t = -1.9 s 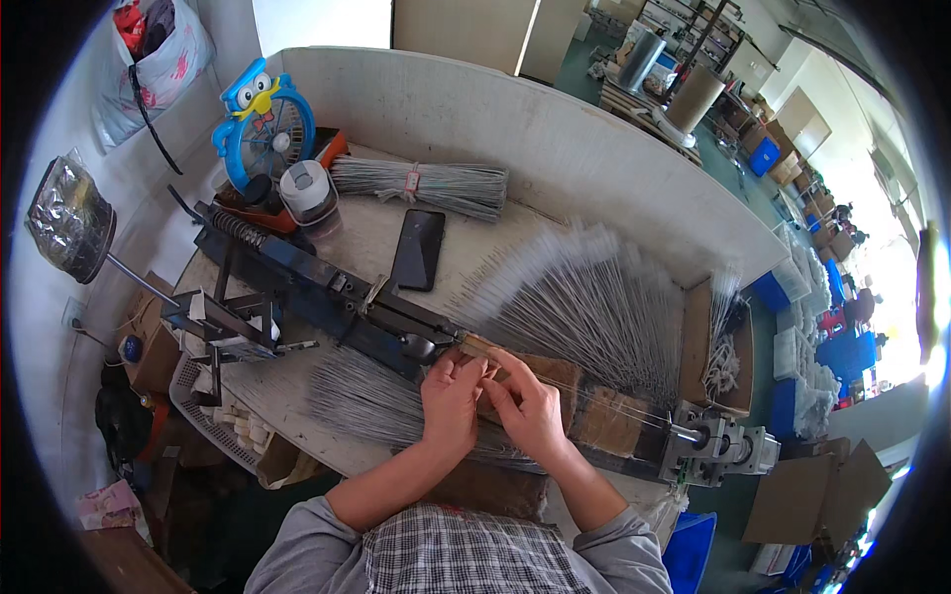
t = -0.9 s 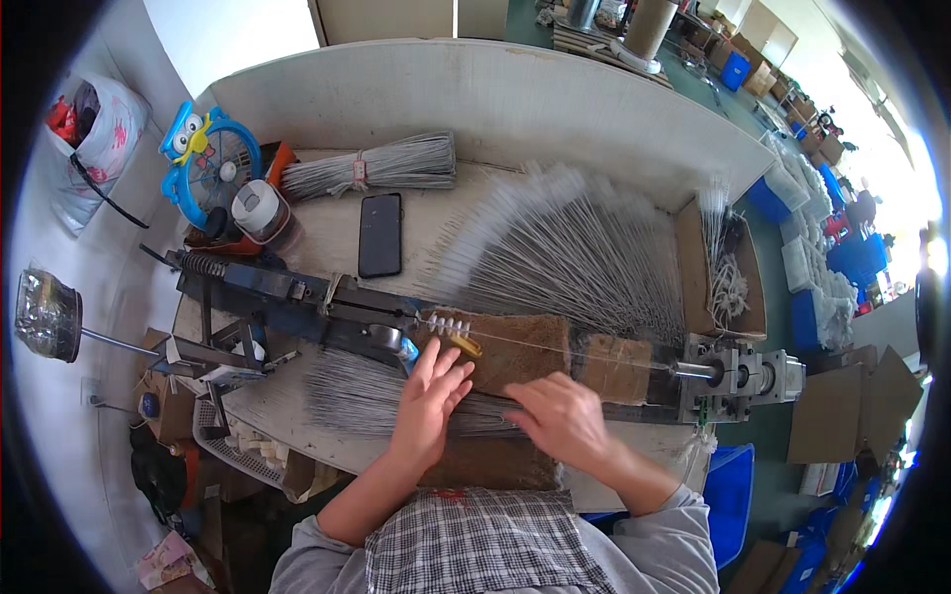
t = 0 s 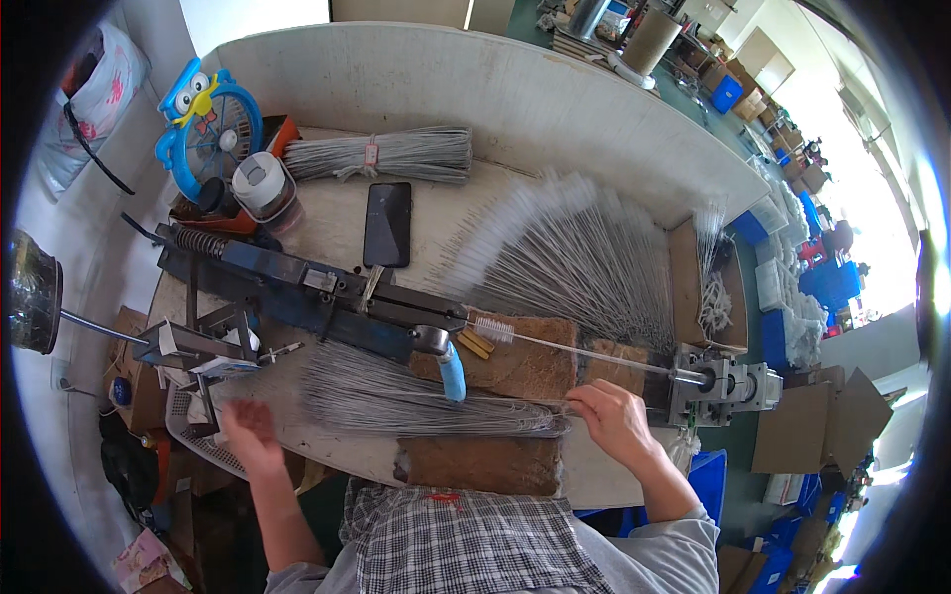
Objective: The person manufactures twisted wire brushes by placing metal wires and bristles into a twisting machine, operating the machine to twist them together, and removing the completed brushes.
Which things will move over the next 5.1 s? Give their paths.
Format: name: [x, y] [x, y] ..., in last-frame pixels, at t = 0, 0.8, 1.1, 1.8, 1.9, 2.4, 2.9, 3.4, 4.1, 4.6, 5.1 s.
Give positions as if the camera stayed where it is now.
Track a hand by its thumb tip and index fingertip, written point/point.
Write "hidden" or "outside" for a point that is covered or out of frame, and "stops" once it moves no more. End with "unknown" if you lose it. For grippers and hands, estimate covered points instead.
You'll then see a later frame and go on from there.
blue-handled clamp lever: [452, 373] [388, 354] [390, 349] [390, 349] [390, 349] [453, 375] [446, 361] [418, 355] stops
small yellow bristle clip: [475, 343] [475, 343] [475, 343] [475, 343] [475, 343] [475, 343] [475, 343] [483, 368] [532, 331] [538, 338] [475, 316]
wire brush stem: [498, 398] [527, 367] [564, 381] [578, 373] [564, 368] [565, 349] [578, 353] stops
white bristle tuft: hidden hidden hidden hidden hidden hidden hidden [296, 351] [491, 337] [497, 326] [463, 314]
left hand: [226, 399]/[241, 399] [406, 370]/[452, 389] [552, 394]/[571, 405] [574, 366]/[568, 386] [538, 371]/[536, 387] [419, 341]/[434, 357] [452, 362]/[444, 348] [303, 353]/[311, 352] [484, 351]/[493, 354] [495, 332]/[501, 333] [463, 322]/[474, 337]
right hand: [576, 406]/[574, 400] [602, 342]/[599, 334] [666, 349]/[662, 342] [611, 375]/[607, 364] [556, 369]/[554, 353] [457, 322]/[458, 312] [491, 376]/[488, 356] [483, 376]/[492, 358] [545, 341]/[546, 323] [552, 344]/[549, 327] [491, 318]/[492, 305]

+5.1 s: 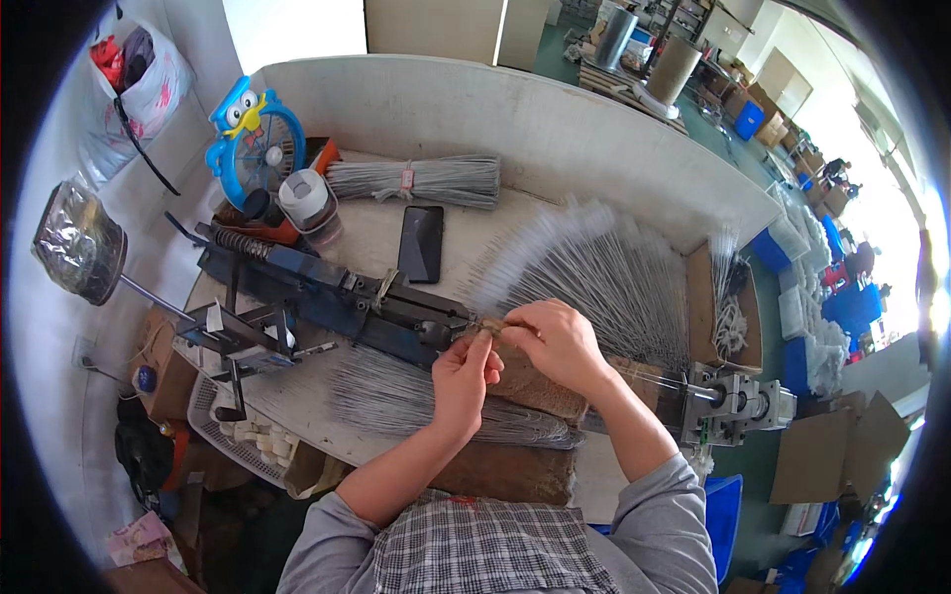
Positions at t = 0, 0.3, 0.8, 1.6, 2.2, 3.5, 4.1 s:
left hand: [485, 334]/[495, 348] [463, 326]/[495, 335] [483, 338]/[485, 337] [486, 341]/[495, 339] [494, 344]/[496, 329] [489, 344]/[493, 332] [470, 335]/[489, 331]
right hand: [511, 330]/[512, 318] [503, 343]/[507, 322] [503, 348]/[501, 323] [507, 371]/[502, 346] [506, 362]/[513, 331] [498, 367]/[507, 330] [516, 376]/[513, 351]

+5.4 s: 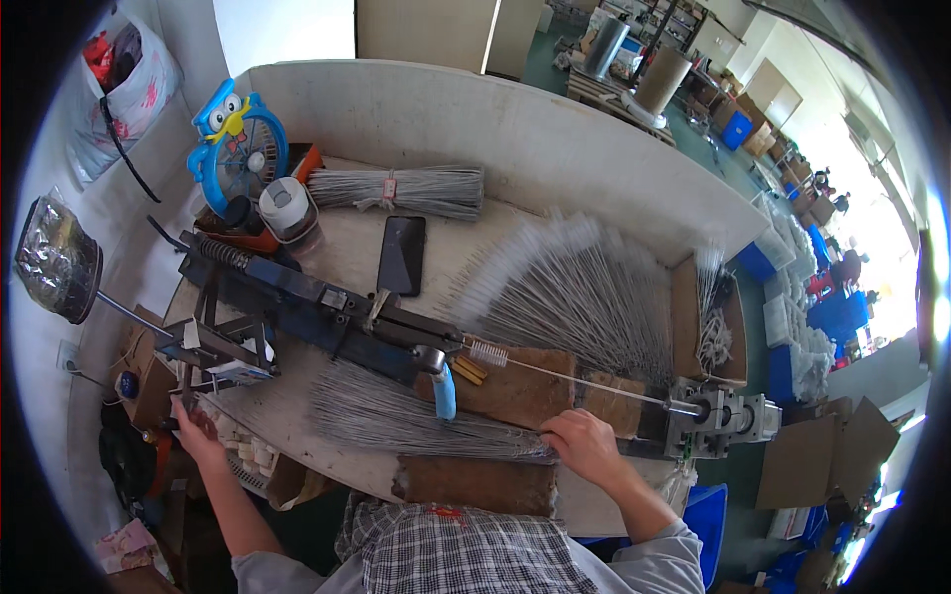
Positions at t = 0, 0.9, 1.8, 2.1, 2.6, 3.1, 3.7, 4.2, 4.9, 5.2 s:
blue-handled clamp lever: [444, 392] [448, 369] [399, 365] [399, 365] [399, 365] [441, 385] [432, 378] [422, 367] stops
small yellow bristle clip: [468, 370] [468, 370] [468, 370] [468, 370] [468, 370] [468, 370] [458, 373] [465, 391] [543, 364] [532, 370]
wire brush stem: [483, 428] [544, 394] [587, 393] [579, 401] [560, 377] [561, 373] [572, 377] stops
white bristle tuft: hidden hidden hidden hidden hidden hidden hidden [292, 363] [511, 362] [472, 344]
black metal crank handle: [181, 407] [213, 426] stops
left hand: [177, 396]/[194, 402] [456, 362]/[480, 377] [601, 391]/[601, 403] [589, 390]/[578, 416] [446, 385]/[452, 397] [454, 387]/[426, 402] [437, 388]/[421, 377] [288, 366]/[299, 370] [508, 367]/[514, 367] [478, 353]/[483, 354]
right hand: [549, 437]/[549, 427] [620, 401]/[616, 392] [665, 398]/[664, 390] [658, 409]/[659, 395] [487, 362]/[489, 350] [461, 343]/[465, 333] [463, 381]/[469, 366] [485, 394]/[477, 378] [554, 370]/[552, 352] [545, 373]/[539, 355]

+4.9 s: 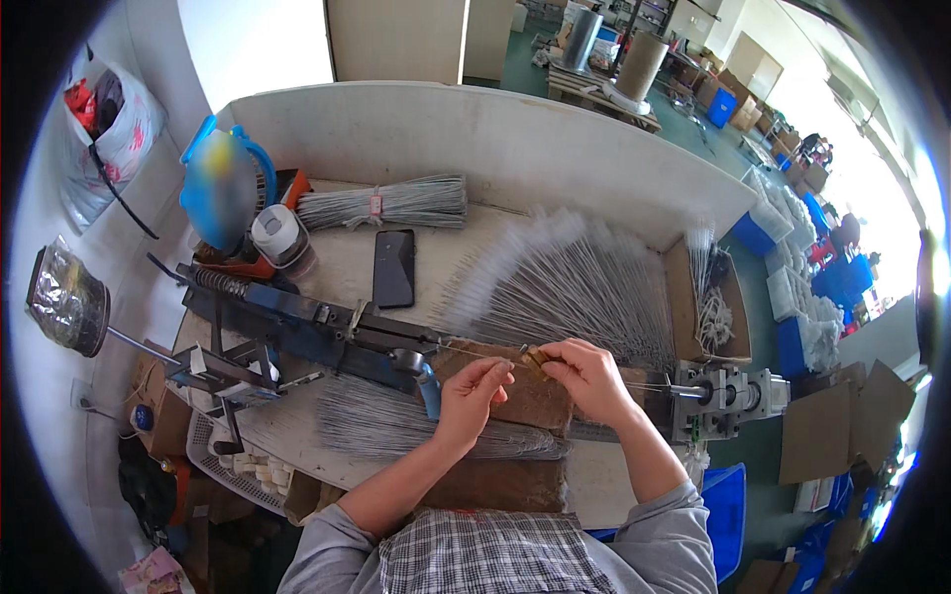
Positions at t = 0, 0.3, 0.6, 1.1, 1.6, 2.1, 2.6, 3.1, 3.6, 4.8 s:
small yellow bristle clip: [536, 361] [523, 368] [469, 344] [477, 351] [464, 347] [469, 351] [466, 348] [470, 350] [467, 347] [469, 372]
white bristle tuft: [507, 362] [472, 348] [465, 348] [456, 350] [455, 346] [458, 357] [458, 355] [463, 357] [461, 352] [482, 352]
left hand: [504, 367]/[511, 366] [473, 357]/[479, 357] [460, 355]/[467, 360] [443, 350]/[473, 358] [458, 358]/[463, 354] [454, 360]/[466, 357] [464, 360]/[470, 350] [455, 358]/[468, 349] [460, 359]/[469, 351] [390, 405]/[392, 390]
right hand: [549, 366]/[545, 349] [538, 370]/[531, 353] [482, 348]/[481, 332] [477, 361]/[479, 338] [479, 365]/[474, 342] [473, 392]/[468, 370] [482, 377]/[480, 342] [490, 386]/[487, 356] [488, 380]/[481, 352] [515, 438]/[514, 424]

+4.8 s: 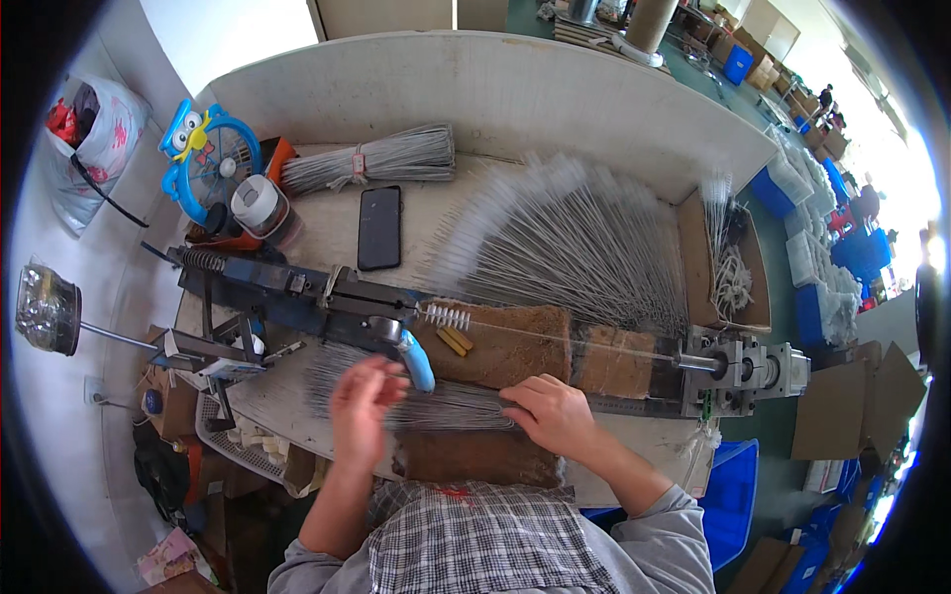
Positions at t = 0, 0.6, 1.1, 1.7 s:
blue-handled clamp lever: [418, 364] [418, 364] [433, 370] [360, 352]
wire brush stem: hidden [476, 389] [543, 390] [535, 362]
left hand: [374, 375]/[378, 359] [211, 405]/[227, 408] [408, 366]/[412, 357] [395, 357]/[429, 375]
right hand: [508, 410]/[508, 395] [545, 394]/[547, 385] [631, 392]/[625, 385] [604, 328]/[600, 318]

